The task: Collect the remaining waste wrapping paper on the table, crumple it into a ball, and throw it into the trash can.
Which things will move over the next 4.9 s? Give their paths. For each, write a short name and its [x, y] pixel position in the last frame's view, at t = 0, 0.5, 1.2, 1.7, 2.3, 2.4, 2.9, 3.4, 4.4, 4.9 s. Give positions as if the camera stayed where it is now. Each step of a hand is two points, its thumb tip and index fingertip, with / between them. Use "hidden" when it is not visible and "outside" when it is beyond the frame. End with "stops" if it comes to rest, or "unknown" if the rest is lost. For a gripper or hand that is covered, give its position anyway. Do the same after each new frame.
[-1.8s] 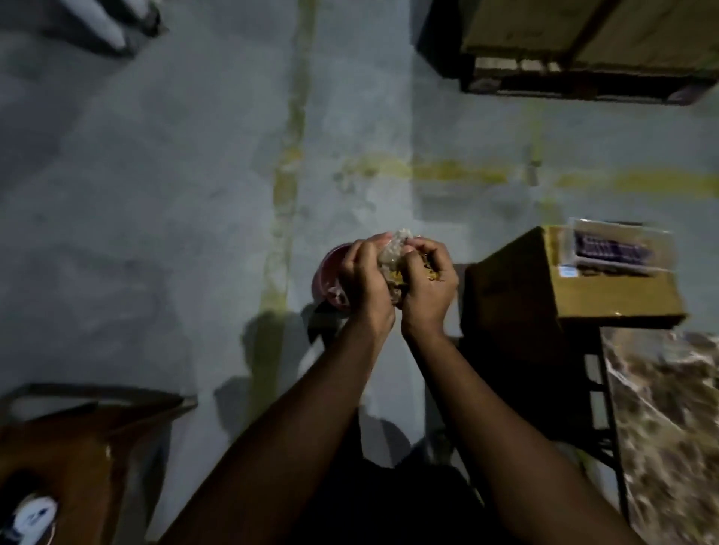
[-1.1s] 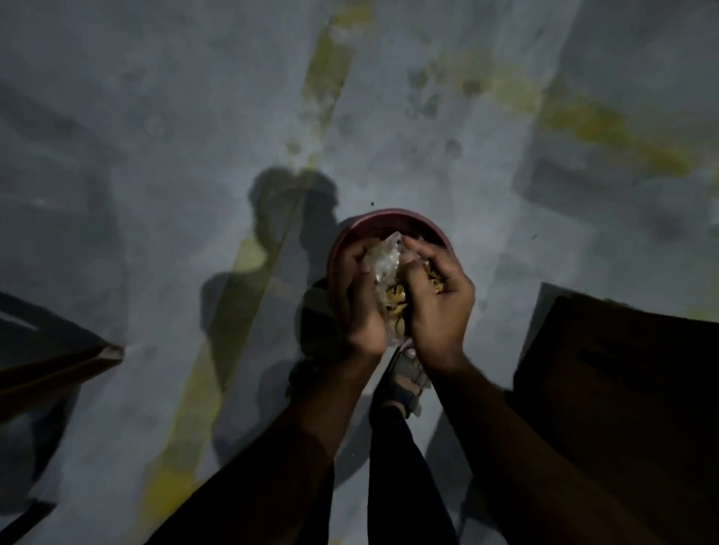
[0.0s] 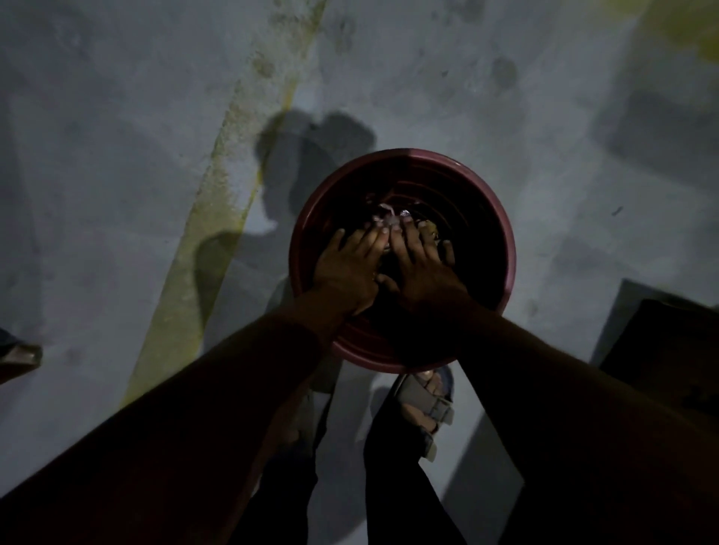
left hand: [378, 276]/[379, 237] [365, 319]/[383, 137] unknown
right hand: [379, 272]/[396, 227] [460, 316]/[479, 198] unknown

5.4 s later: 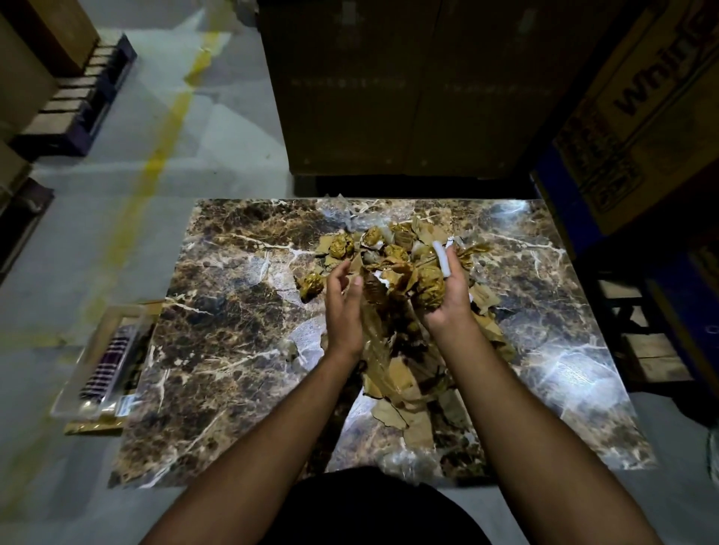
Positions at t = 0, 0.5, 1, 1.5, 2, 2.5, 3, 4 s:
crumpled wad of brown and white paper: [402, 283] [404, 273] [404, 275] [385, 286] [376, 290] [371, 290] [383, 283] [361, 328]
left hand: [361, 275]/[351, 259] [412, 310]/[357, 241] [380, 267]/[388, 244] [377, 258]/[389, 264] [379, 251]/[367, 257] [346, 273]/[317, 265] [374, 277]/[374, 251] [351, 321]/[345, 306]
right hand: [440, 242]/[414, 251] [435, 233]/[405, 244] [449, 248]/[441, 258] [402, 250]/[401, 251] [386, 271]/[376, 239] [389, 283]/[393, 280] [398, 279]/[395, 258] [372, 322]/[358, 303]

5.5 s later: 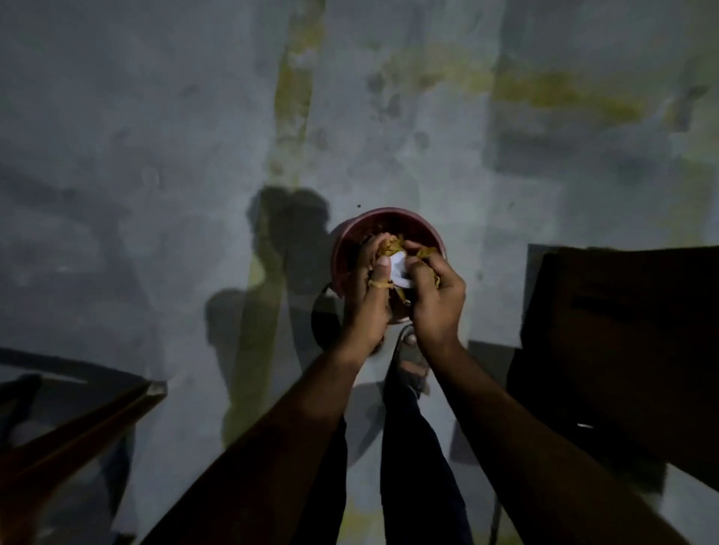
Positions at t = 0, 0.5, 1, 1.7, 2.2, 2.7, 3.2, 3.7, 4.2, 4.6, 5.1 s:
crumpled wad of brown and white paper: [398, 267] [382, 251] [388, 250] [411, 279] [411, 279] hidden hidden hidden hidden hidden hidden
left hand: [391, 250]/[391, 248] [369, 265]/[364, 236] [383, 270]/[377, 244] [428, 321]/[440, 244] unknown
right hand: [414, 263]/[404, 253] [390, 261]/[396, 239] [385, 263]/[398, 239] [449, 310]/[467, 249] unknown

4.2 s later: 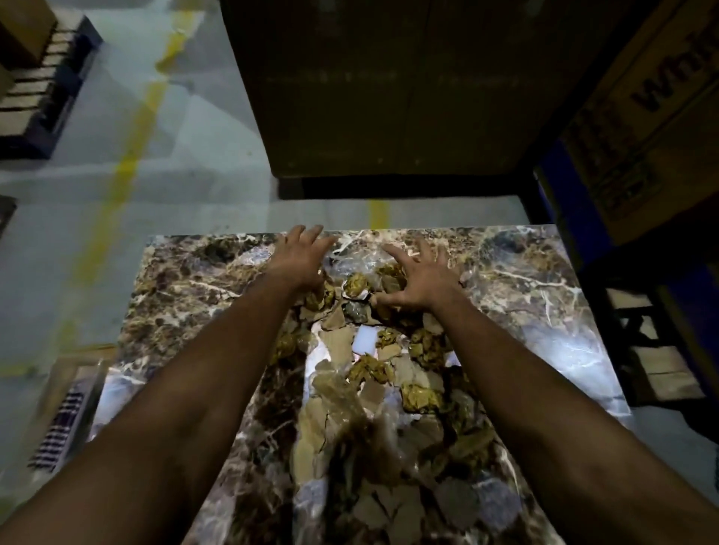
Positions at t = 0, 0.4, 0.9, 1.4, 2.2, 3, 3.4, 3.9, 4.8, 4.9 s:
bundle of brown wrapping strip and clear plastic: [362, 279] [363, 298] [369, 312] [368, 319] [346, 356] [344, 361] [360, 376] [490, 413] [497, 434] [496, 432]
left hand: [323, 280]/[332, 235] [333, 288]/[345, 267] [363, 299]/[365, 289] [358, 302]/[369, 292] [332, 348]/[330, 344] [326, 362]/[319, 345] [327, 364]/[354, 340] [427, 523]/[442, 446] [412, 428]/[435, 368] [416, 426]/[444, 378]
right hand: [374, 303]/[385, 245] [382, 329]/[392, 277] [360, 326]/[374, 292] [370, 299]/[361, 292] [351, 337]/[321, 344] [378, 351]/[358, 332] [326, 391]/[341, 383] [480, 412]/[493, 414] [487, 435]/[502, 437] [486, 435]/[501, 437]

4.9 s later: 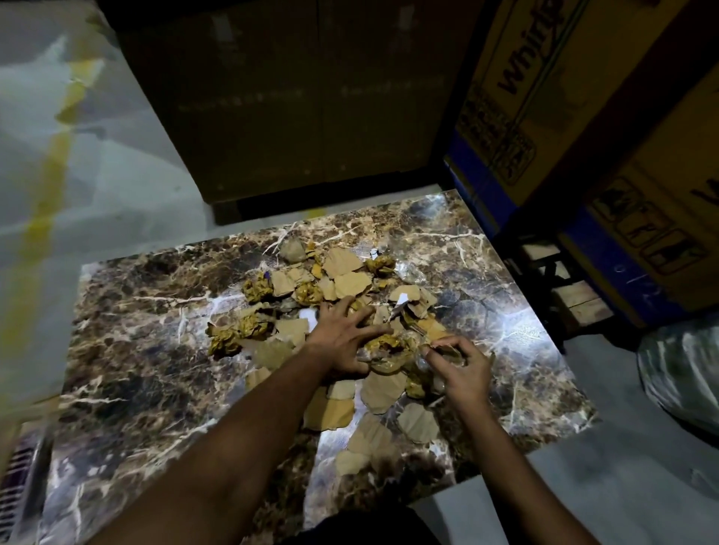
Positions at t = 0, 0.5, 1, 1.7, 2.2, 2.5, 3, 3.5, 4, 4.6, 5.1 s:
bundle of brown wrapping strip and clear plastic: [436, 355] [392, 332] [318, 322] [255, 343] [251, 352] [291, 343] [278, 340] [316, 344] [302, 368] outside outside
left hand: [370, 368]/[386, 324] [359, 328]/[361, 303] [325, 312]/[326, 285] [264, 339]/[257, 303] [254, 340]/[249, 328] [281, 319]/[260, 313] [254, 309]/[238, 320] [290, 332]/[281, 321] [296, 352]/[280, 341] outside outside
right hand: [423, 352]/[433, 349] [422, 326]/[433, 322] [327, 296]/[329, 287] [281, 308]/[283, 285] [297, 309]/[277, 284] [351, 298]/[321, 281] [339, 402]/[335, 386] [347, 306]/[331, 294] [319, 323]/[291, 321] outside outside

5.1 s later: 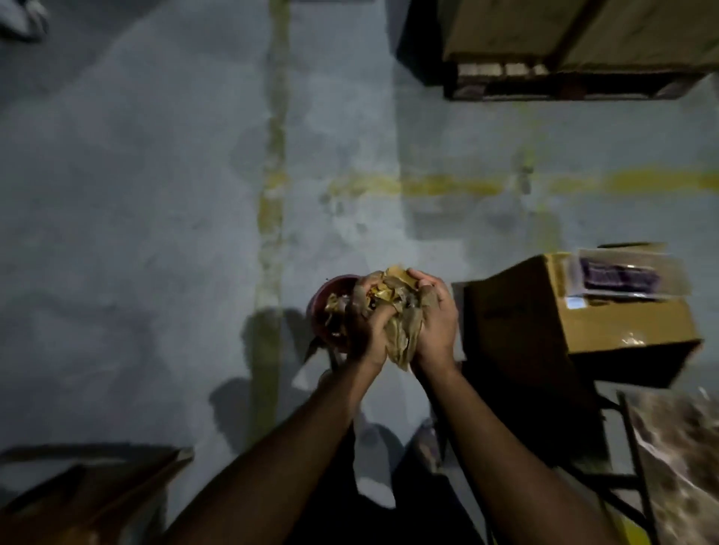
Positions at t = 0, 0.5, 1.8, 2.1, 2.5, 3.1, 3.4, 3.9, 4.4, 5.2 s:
bundle of brown wrapping strip and clear plastic: [395, 309] [345, 299] [348, 300] [371, 315] [371, 315] [371, 315] hidden hidden hidden hidden
left hand: [398, 304]/[383, 294] [345, 302]/[340, 301] [349, 316]/[343, 303] [350, 317]/[339, 295] [370, 318]/[367, 283] outside outside outside outside outside
right hand: [417, 289]/[405, 278] [359, 288]/[351, 291] [351, 314]/[348, 298] [355, 315]/[354, 296] [383, 311]/[384, 283] outside outside outside outside outside

